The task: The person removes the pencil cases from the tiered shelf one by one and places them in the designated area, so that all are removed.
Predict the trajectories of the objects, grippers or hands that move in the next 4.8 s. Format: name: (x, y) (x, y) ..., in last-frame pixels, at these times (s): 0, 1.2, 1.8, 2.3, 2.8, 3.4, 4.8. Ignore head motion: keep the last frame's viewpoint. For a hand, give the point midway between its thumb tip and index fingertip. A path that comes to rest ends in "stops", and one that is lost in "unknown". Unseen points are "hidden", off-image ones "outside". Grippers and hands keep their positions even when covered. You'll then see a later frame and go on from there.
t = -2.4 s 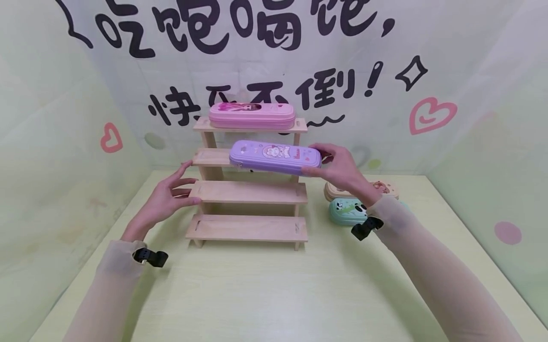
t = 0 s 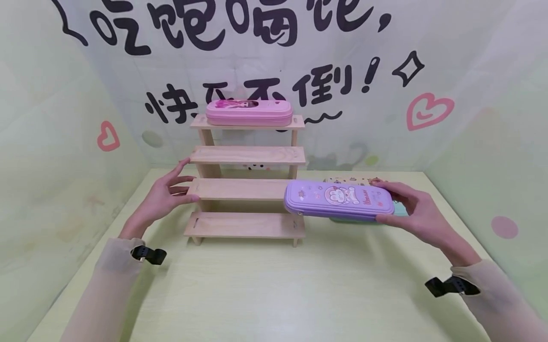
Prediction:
purple pencil case: (339, 201) (384, 233) (378, 235) stops
right hand: (378, 203) (420, 235) (414, 236) (415, 236) (412, 237) (411, 235) (415, 231)

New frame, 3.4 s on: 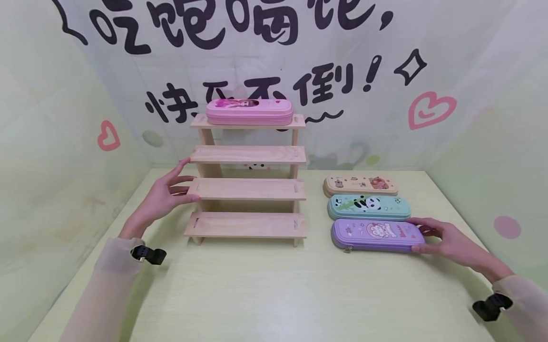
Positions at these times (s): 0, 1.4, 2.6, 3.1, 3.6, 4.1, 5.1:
right hand: (412, 235) (417, 231) (365, 204) (349, 189) (329, 164) (314, 141) (283, 108)

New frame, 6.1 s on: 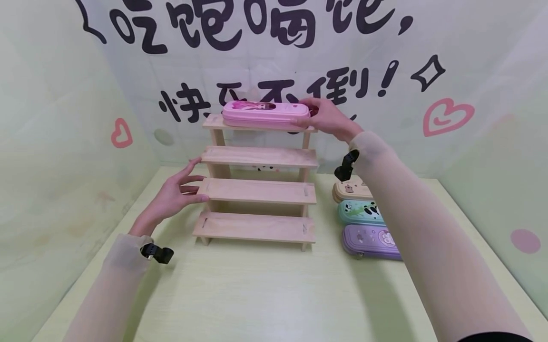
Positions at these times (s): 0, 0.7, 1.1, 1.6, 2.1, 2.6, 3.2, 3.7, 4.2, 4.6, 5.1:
pink pencil case: (266, 115) (270, 116) (277, 120) (277, 129) (283, 150) (295, 177) (309, 203) (334, 217) (357, 233) (375, 246) (397, 266)
right hand: (296, 112) (299, 115) (308, 120) (309, 129) (319, 151) (331, 178) (347, 204) (373, 221) (396, 237) (414, 252) (438, 270)

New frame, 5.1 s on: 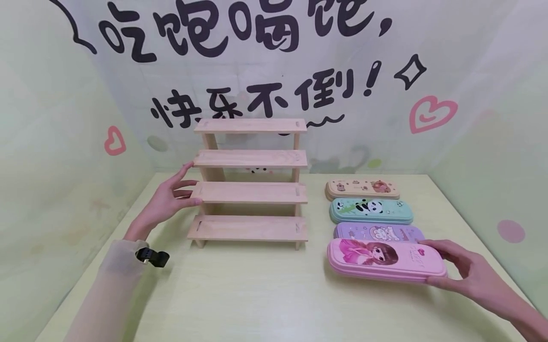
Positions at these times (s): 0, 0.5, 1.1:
pink pencil case: (386, 260) (396, 270) (398, 271)
right hand: (426, 263) (437, 271) (438, 273)

